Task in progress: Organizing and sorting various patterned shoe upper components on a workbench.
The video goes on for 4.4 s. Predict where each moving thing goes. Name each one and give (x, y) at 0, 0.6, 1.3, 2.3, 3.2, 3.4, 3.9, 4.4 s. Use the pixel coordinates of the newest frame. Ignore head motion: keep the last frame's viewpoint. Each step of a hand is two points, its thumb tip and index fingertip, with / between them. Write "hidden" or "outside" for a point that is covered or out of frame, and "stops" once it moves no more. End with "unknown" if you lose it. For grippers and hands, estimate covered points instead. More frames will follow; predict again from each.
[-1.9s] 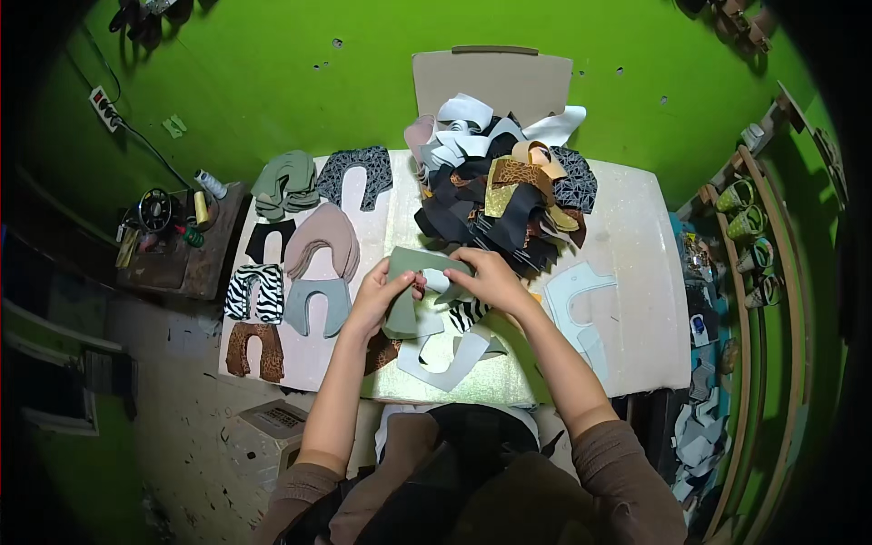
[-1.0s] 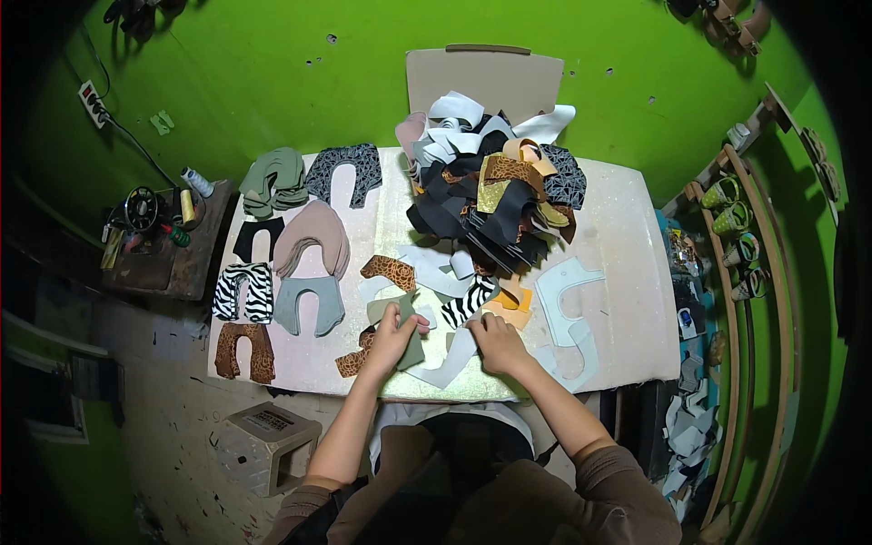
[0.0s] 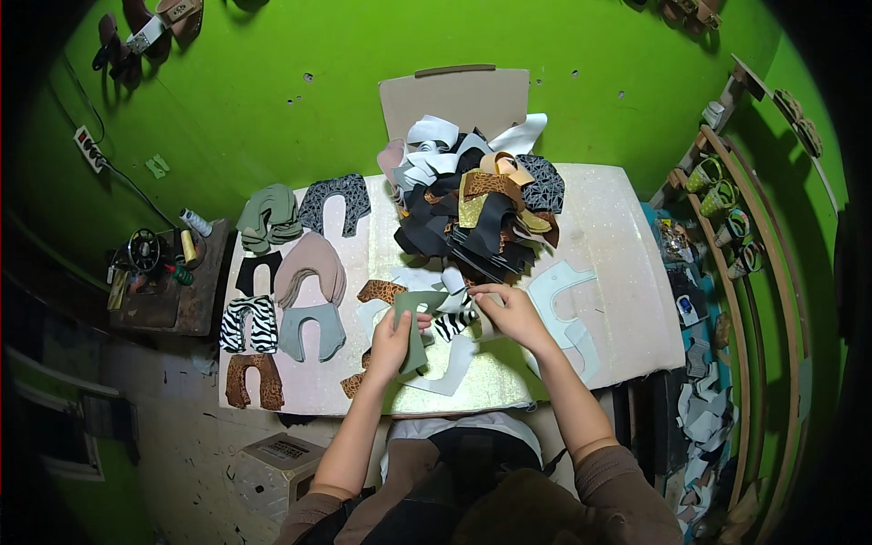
olive green shoe upper pieces: (414, 319) (420, 305) (408, 328) (365, 309) (270, 205) stops
left hand: (408, 309)/(418, 308) (407, 311)/(418, 298) (411, 314)/(424, 305) (333, 301)/(343, 286) (241, 208)/(238, 200) (272, 215)/(259, 198) (276, 226)/(270, 200) (272, 249)/(262, 229)
right hand: (476, 300)/(471, 296) (435, 331)/(420, 314) (424, 317)/(430, 309) (389, 310)/(383, 306) (303, 181)/(310, 171) (285, 206)/(289, 188) (280, 225)/(283, 200) (272, 229)/(277, 214)

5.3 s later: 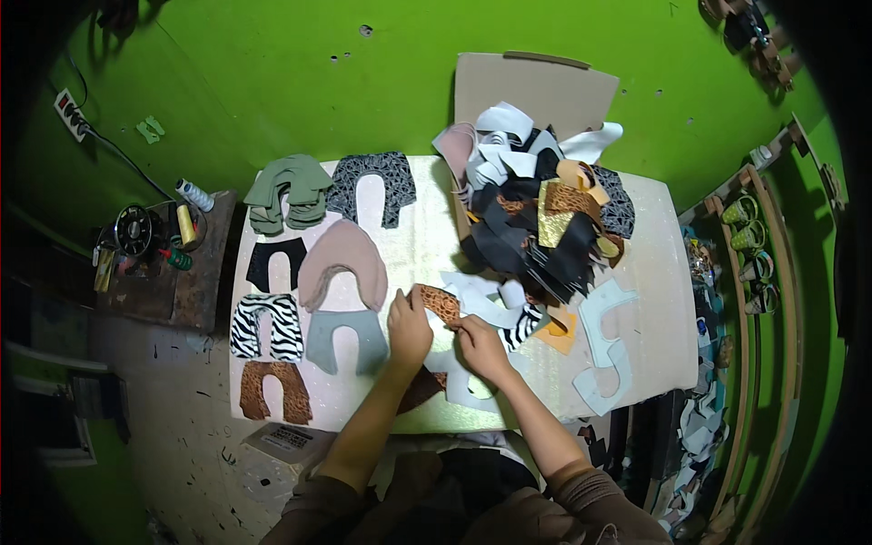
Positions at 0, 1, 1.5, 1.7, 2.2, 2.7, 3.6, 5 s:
leopard print shoe upper: (439, 304) (474, 329) (376, 376) (317, 391) (274, 380) stops
leopard print shoe upper: (422, 388) (422, 388) (422, 388) (422, 388) (422, 388) (422, 388) (413, 391) (421, 417)
left hand: (418, 313)/(414, 287) (438, 325)/(432, 328) (340, 363)/(348, 364) (293, 376)/(296, 377) (260, 368)/(260, 366) (274, 380)/(267, 362) (383, 391)/(387, 376) (397, 403)/(398, 396)
right hand: (463, 331)/(454, 325) (487, 301)/(486, 293) (407, 357)/(401, 354) (355, 376)/(354, 371) (310, 373)/(312, 364) (306, 386)/(306, 363) (434, 373)/(446, 357) (424, 394)/(416, 389)

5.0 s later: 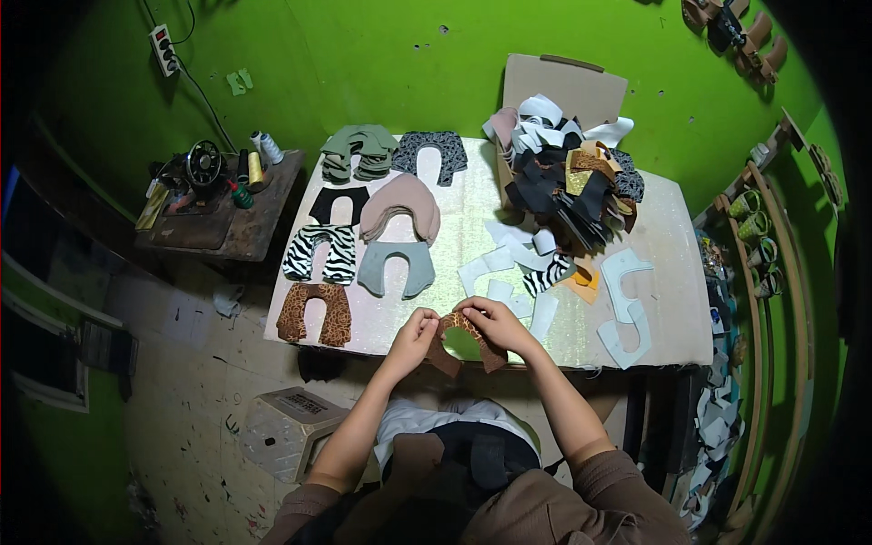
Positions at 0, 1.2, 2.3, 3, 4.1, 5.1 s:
leopard print shoe upper: (461, 332) (323, 301) stops
leopard print shoe upper: hidden hidden hidden hidden (533, 261) (556, 280)
zebra print shoe upper: (546, 275) (546, 275) (546, 275) (546, 275) (531, 298) (539, 293)
left hand: (437, 323)/(438, 320) (305, 300)/(304, 296) (305, 325)/(309, 307) (434, 312)/(442, 293) (519, 292)/(519, 275) (535, 289)/(528, 277)
right hand: (465, 313)/(457, 311) (354, 304)/(355, 288) (322, 348)/(312, 335) (468, 315)/(462, 302) (542, 281)/(538, 269) (556, 294)/(561, 284)

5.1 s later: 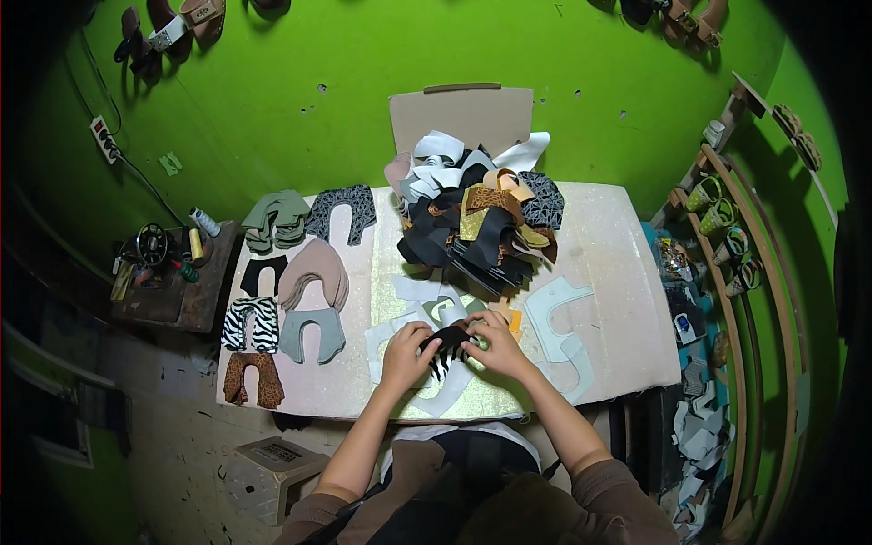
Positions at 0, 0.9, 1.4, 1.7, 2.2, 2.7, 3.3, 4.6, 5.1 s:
leopard print shoe upper: (463, 331) (449, 349) (440, 339) (454, 348) (405, 340) (295, 363) (263, 371) (252, 370) (252, 370)
zebra print shoe upper: (444, 347) (435, 334) (440, 365) (449, 357) stops
left hand: (440, 344)/(432, 332) (441, 339)/(437, 319) (435, 340)/(429, 317) (427, 337)/(427, 331) (381, 332)/(384, 336) (275, 356)/(278, 357) (248, 362)/(247, 360) (301, 377)/(302, 359) (436, 330)/(439, 315)
right hand: (465, 345)/(470, 333) (456, 333)/(453, 307) (441, 338)/(439, 330) (451, 335)/(445, 328) (416, 336)/(413, 334) (315, 364)/(316, 365) (287, 373)/(294, 373) (307, 377)/(308, 368) (447, 330)/(448, 327)

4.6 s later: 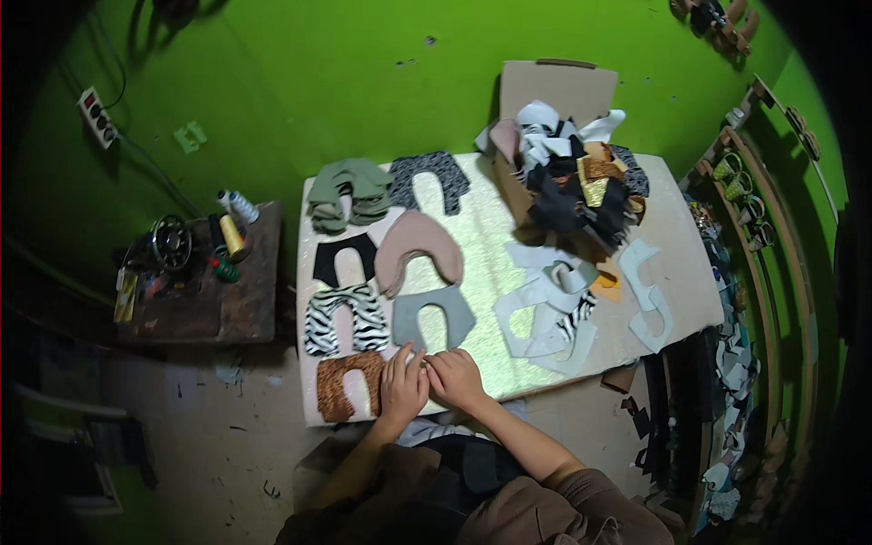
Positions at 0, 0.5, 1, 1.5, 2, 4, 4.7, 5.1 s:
bunch of mixed black, tan and pink shoe uppers: (586, 202) (586, 202) (586, 202) (580, 216) (618, 210) (615, 255) (624, 254) (624, 254)
leopard print shoe upper: (602, 169) (602, 169) (602, 169) (579, 175) (624, 170) (610, 218) (601, 285) (599, 305)
left hand: (423, 371)/(422, 351) (566, 295)/(567, 280) (568, 198)/(559, 182) (566, 174)/(542, 185) (616, 166)/(594, 164) (610, 299)/(602, 275) (574, 278)/(573, 282) (571, 289)/(562, 299)
right hand: (429, 370)/(428, 359) (574, 293)/(573, 290) (624, 189)/(619, 185) (575, 177)/(572, 173) (613, 181)/(611, 162) (602, 227)/(602, 206) (594, 313)/(588, 304) (584, 295)/(579, 274)

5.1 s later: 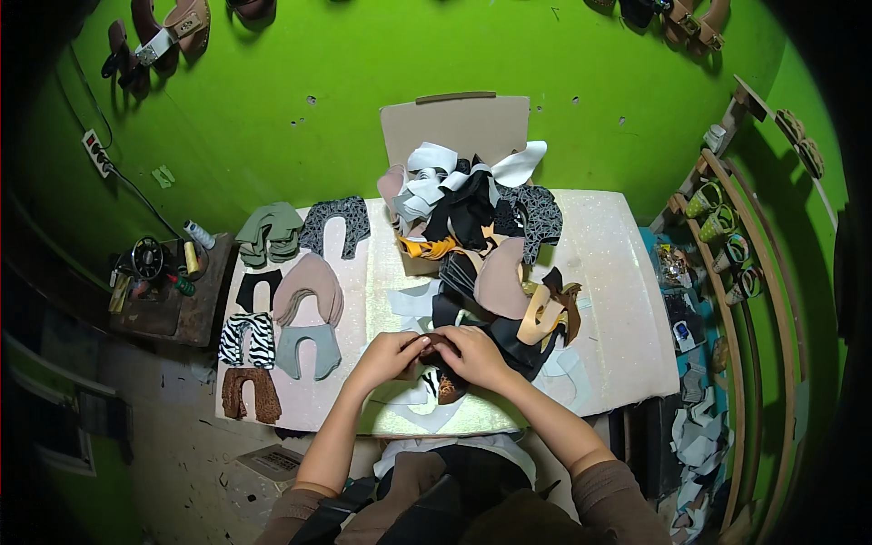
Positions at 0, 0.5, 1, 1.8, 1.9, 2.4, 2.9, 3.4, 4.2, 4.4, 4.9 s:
leopard print shoe upper: (441, 365) (397, 368) (459, 355) (523, 339) (521, 337) (527, 359) (518, 372) (437, 377) (317, 398) (312, 390) (293, 399)
brown-backed leopard print shoe upper: (570, 308) (570, 308) (570, 308) (579, 309) (589, 323) (582, 374) (554, 369) (461, 380) (326, 397) (321, 390) (301, 399)
left hand: (424, 343)/(421, 351) (373, 356)/(385, 369) (422, 340)/(434, 352) (509, 320)/(523, 325) (506, 316)/(519, 320) (508, 325)/(525, 327) (522, 358)/(526, 350) (422, 380)/(428, 368) (285, 412)/(295, 404) (285, 408)/(293, 399) (267, 402)/(272, 395)
right hand: (437, 351)/(436, 328) (418, 373)/(420, 368) (485, 340)/(487, 337) (579, 310)/(581, 302) (587, 316)/(588, 307) (569, 361)/(571, 351) (540, 347)/(538, 331) (472, 373)/(449, 357) (343, 390)/(333, 380) (335, 380)/(326, 371) (314, 393)/(305, 392)

